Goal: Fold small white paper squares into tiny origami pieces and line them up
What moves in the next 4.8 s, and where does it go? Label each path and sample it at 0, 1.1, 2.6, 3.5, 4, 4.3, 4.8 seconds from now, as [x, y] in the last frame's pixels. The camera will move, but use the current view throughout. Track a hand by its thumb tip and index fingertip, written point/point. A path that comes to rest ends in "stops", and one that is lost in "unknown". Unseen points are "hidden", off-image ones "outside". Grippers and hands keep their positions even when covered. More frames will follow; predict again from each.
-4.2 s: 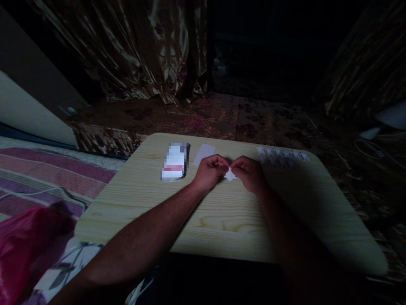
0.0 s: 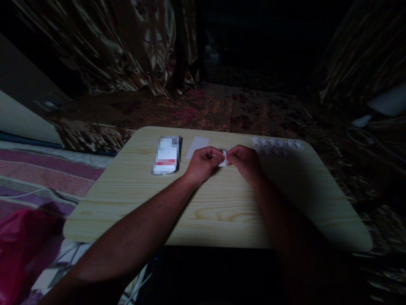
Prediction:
left hand: [226, 157]/[224, 157] [228, 161]/[224, 161] [229, 164]/[224, 164] stops

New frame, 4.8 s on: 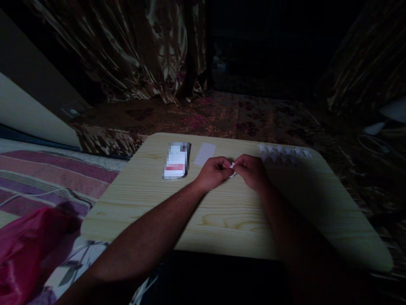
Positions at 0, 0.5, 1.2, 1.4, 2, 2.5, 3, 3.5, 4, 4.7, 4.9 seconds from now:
left hand: [235, 172]/[231, 171] [233, 165]/[229, 165] stops

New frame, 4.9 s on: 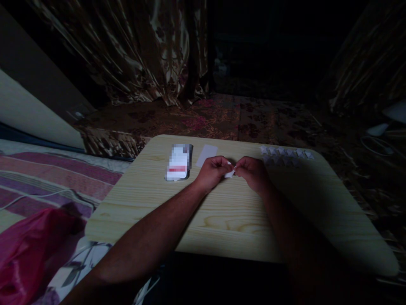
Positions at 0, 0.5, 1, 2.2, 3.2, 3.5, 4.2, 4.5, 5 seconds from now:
small white folded origami piece: [230, 172] [230, 173] [230, 171] [231, 168] [231, 163] stops

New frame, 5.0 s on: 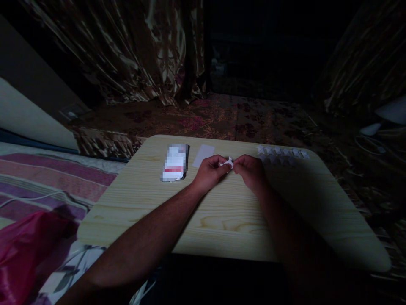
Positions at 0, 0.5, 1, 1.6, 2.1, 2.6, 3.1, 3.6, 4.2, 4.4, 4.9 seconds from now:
left hand: [232, 166]/[229, 167] [232, 167]/[229, 168] [233, 168]/[229, 170] [233, 169]/[230, 170] [234, 169]/[230, 171] [235, 170]/[230, 172] [234, 170]/[230, 171] [232, 167]/[228, 169] [230, 165]/[227, 167] [226, 160]/[228, 162] [228, 164]/[226, 158]

